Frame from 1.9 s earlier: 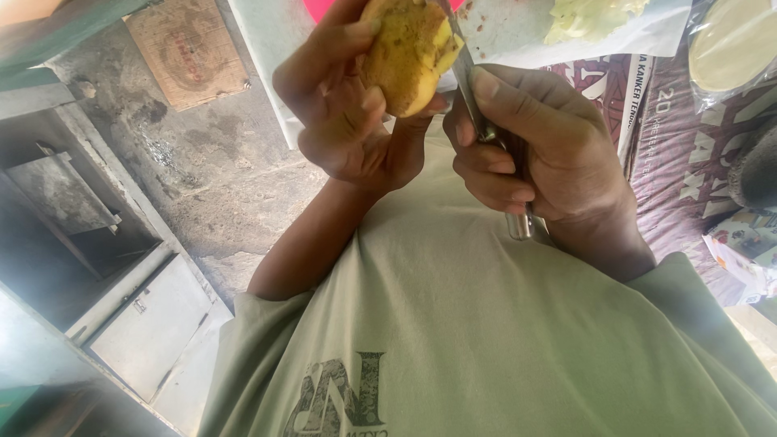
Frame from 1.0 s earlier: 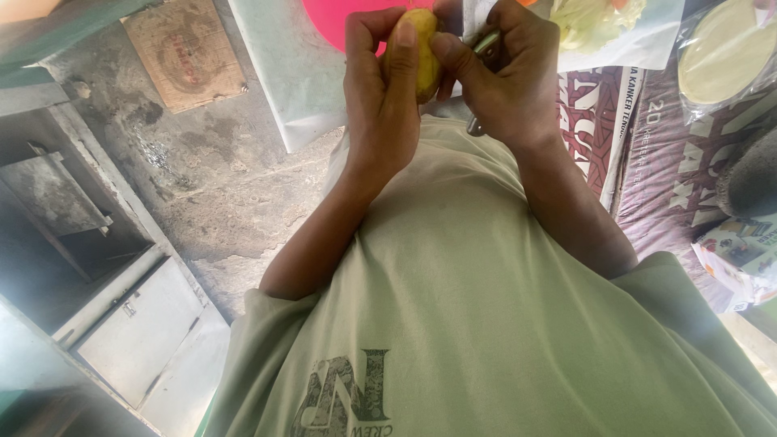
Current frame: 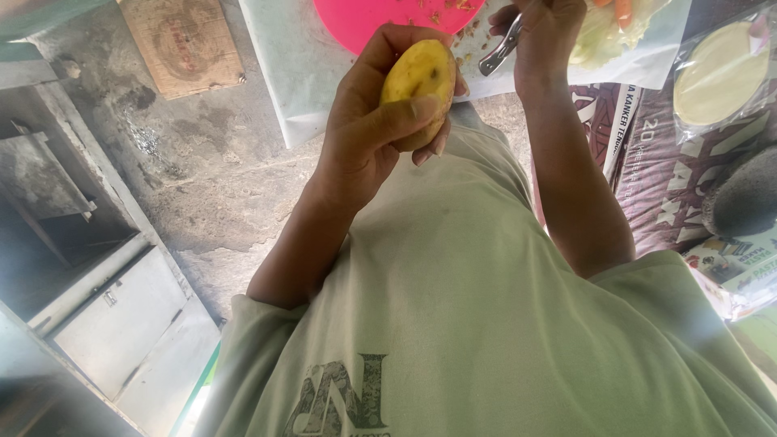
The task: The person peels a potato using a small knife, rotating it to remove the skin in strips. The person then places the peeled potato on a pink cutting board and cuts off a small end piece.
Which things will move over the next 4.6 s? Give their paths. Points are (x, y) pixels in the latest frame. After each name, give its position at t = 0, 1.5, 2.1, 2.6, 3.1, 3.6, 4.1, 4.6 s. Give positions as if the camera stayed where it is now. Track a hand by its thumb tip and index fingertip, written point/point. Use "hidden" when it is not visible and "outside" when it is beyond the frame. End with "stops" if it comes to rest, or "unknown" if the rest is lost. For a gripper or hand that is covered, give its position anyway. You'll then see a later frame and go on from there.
yellow potato: (419, 90) (390, 90) (398, 96) (394, 118) (401, 118) (410, 114) (407, 113) (405, 123)
small steel knife: (505, 44) (526, 112) (419, 171) (409, 197) (425, 196) (437, 183) (423, 181) (417, 186)
left hand: (423, 100)/(432, 61) (359, 121)/(385, 28) (340, 83)/(400, 70) (351, 151)/(380, 75) (361, 151)/(386, 83) (375, 132)/(396, 83) (377, 143)/(388, 75) (397, 165)/(390, 82)
right hand: outside (523, 160)/(515, 80) (447, 192)/(437, 108) (439, 211)/(439, 152) (462, 226)/(455, 156) (462, 217)/(475, 139) (457, 219)/(467, 140) (461, 224)/(468, 146)

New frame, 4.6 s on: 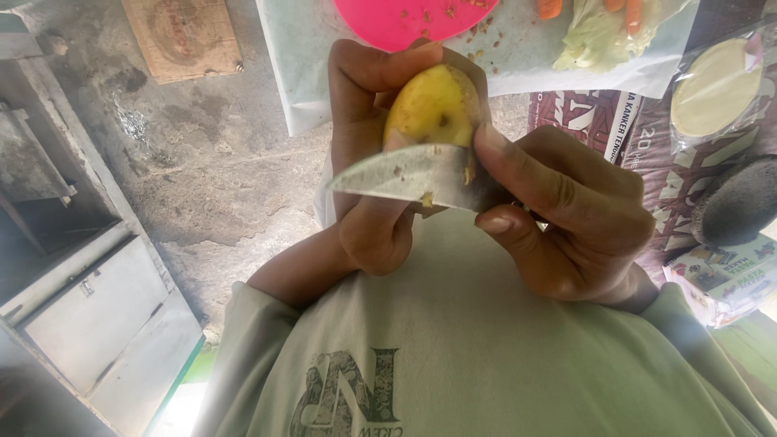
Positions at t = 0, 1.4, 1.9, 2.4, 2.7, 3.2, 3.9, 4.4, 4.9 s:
yellow potato: (432, 112) (431, 144) (425, 107) (419, 112) (426, 108) (426, 116) (449, 135) (456, 127) (459, 151)
small steel knife: (439, 177) (480, 188) (474, 170) (517, 64) (451, 142) (456, 150) (480, 174) (483, 159) (488, 191)
left hand: (422, 154)/(418, 69) (401, 106)/(457, 98) (389, 74)/(445, 81) (386, 68)/(444, 73) (394, 71)/(431, 70) (404, 113)/(425, 77) (435, 139)/(453, 94) (436, 153)/(450, 89) (435, 168)/(456, 91)
right hand: (481, 217)/(494, 138) (516, 207)/(531, 146) (508, 183)/(520, 84) (519, 98)/(551, 15) (487, 176)/(479, 106) (485, 181)/(486, 114) (511, 212)/(525, 144) (508, 208)/(531, 126) (510, 226)/(526, 148)

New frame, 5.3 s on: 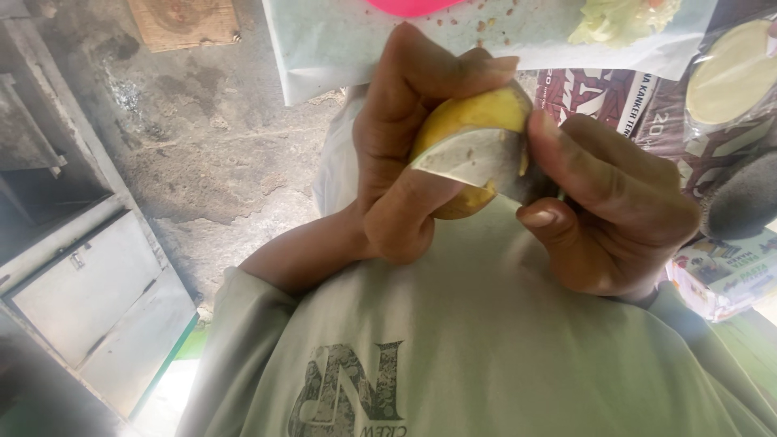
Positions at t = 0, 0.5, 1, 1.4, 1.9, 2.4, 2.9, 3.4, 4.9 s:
yellow potato: (471, 134) (461, 126) (454, 115) (437, 58) (355, 31) outside (347, 0) (363, 20) (432, 76)
small steel knife: (495, 163) (497, 154) (532, 97) (536, 56) (554, 25) outside outside outside (497, 85)
left hand: (442, 161)/(471, 82) (441, 142)/(467, 44) (427, 85)/(463, 59) (433, 46)/(453, 20) (340, 1)/outside outside outside (350, 1)/outside (474, 165)/(472, 23)
right hand: (525, 206)/(551, 129) (527, 193)/(548, 112) (547, 135)/(534, 51) outside/(529, 21) outside outside outside outside (528, 126)/(532, 12)

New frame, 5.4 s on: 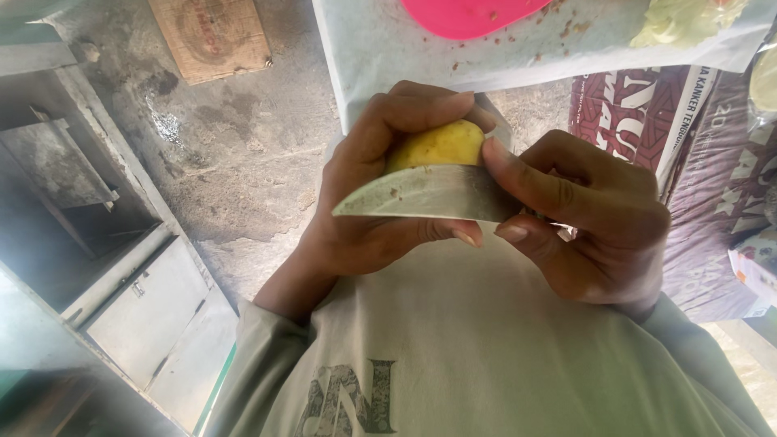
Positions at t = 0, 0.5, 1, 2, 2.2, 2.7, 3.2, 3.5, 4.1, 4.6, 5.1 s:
yellow potato: (437, 152) (440, 148) (433, 195) (407, 177) (383, 130) (336, 128) (340, 134) (345, 137) (344, 141) (337, 123) (357, 118)
small steel knife: (449, 194) (445, 194) (457, 242) (435, 118) (510, 88) (536, 101) (378, 169) (375, 172) (375, 174) (429, 50) (478, 10)
left hand: (481, 242)/(454, 118) (490, 262)/(449, 118) (480, 241)/(448, 158) (473, 270)/(409, 105) (386, 212)/(394, 57) (287, 130)/(342, 78) (261, 131)/(348, 115) (271, 134)/(349, 114) (272, 156)/(351, 125) (284, 101)/(337, 94) (329, 121)/(357, 85)
right hand: (493, 224)/(501, 147) (495, 230)/(503, 148) (507, 270)/(495, 183) (499, 194)/(488, 109) (523, 130)/(519, 30) (546, 21)/(518, 44) (442, 195)/(399, 118) (433, 201)/(397, 128) (436, 205)/(396, 131) (442, 78)/(424, 16) (492, 36)/outside

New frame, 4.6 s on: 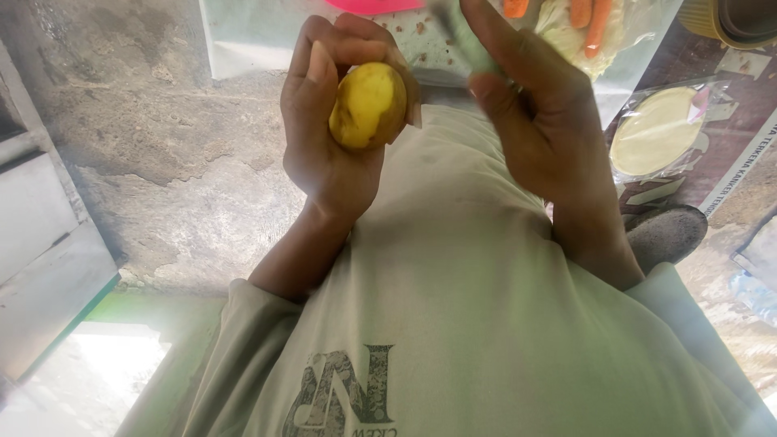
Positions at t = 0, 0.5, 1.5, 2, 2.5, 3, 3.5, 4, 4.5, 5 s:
yellow potato: (368, 107) (393, 107) (439, 105) (467, 75) (444, 91) (413, 95) (422, 88) (436, 97) (448, 89) (453, 87)
small steel knife: (471, 46) (525, 17) (469, 141) (565, 26) (560, 81) (515, 104) (529, 99) (519, 102) (532, 99) (533, 95)
left hand: (311, 65)/(373, 72) (362, 103)/(400, 69) (436, 148)/(450, 89) (467, 129)/(471, 21) (448, 145)/(435, 31) (406, 141)/(419, 17) (438, 138)/(408, 23) (452, 142)/(429, 26) (468, 137)/(436, 29) (468, 135)/(439, 26)
right hand: (475, 80)/(477, 7) (534, 51)/outside (526, 181)/(508, 97) (562, 49)/outside (606, 99)/(582, 114) (566, 145)/(580, 65) (562, 138)/(580, 55) (556, 135)/(573, 54) (565, 126)/(585, 40) (559, 124)/(584, 33)

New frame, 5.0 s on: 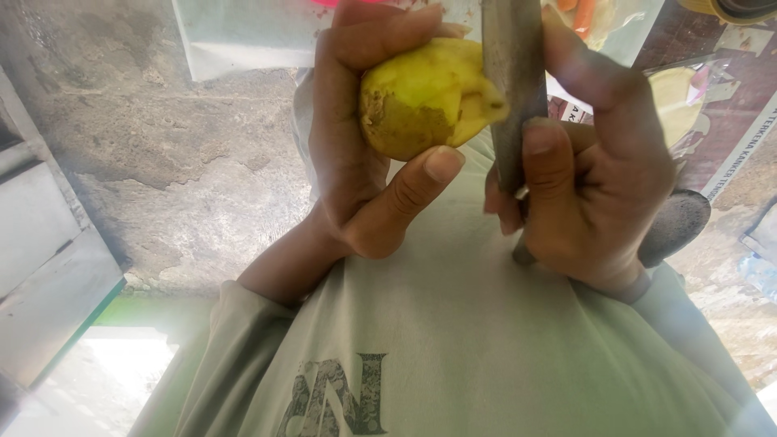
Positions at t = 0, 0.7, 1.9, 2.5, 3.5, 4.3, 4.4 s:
yellow potato: (430, 100) (421, 103) (433, 100) (451, 87) (434, 72) (476, 134) (479, 142)
small steel knife: (515, 103) (496, 94) (578, 101) (564, 98) (604, 42) (513, 188) (504, 185)
left hand: (448, 147)/(413, 38) (438, 146)/(413, 41) (413, 145)/(425, 34) (427, 124)/(428, 30) (415, 108)/(401, 40) (480, 206)/(466, 88) (503, 207)/(488, 91)
right hand: (541, 132)/(564, 38) (529, 140)/(541, 53) (599, 137)/(646, 41) (477, 153)/(541, 50) (559, 17)/(551, 40) (516, 216)/(569, 124) (512, 212)/(555, 132)

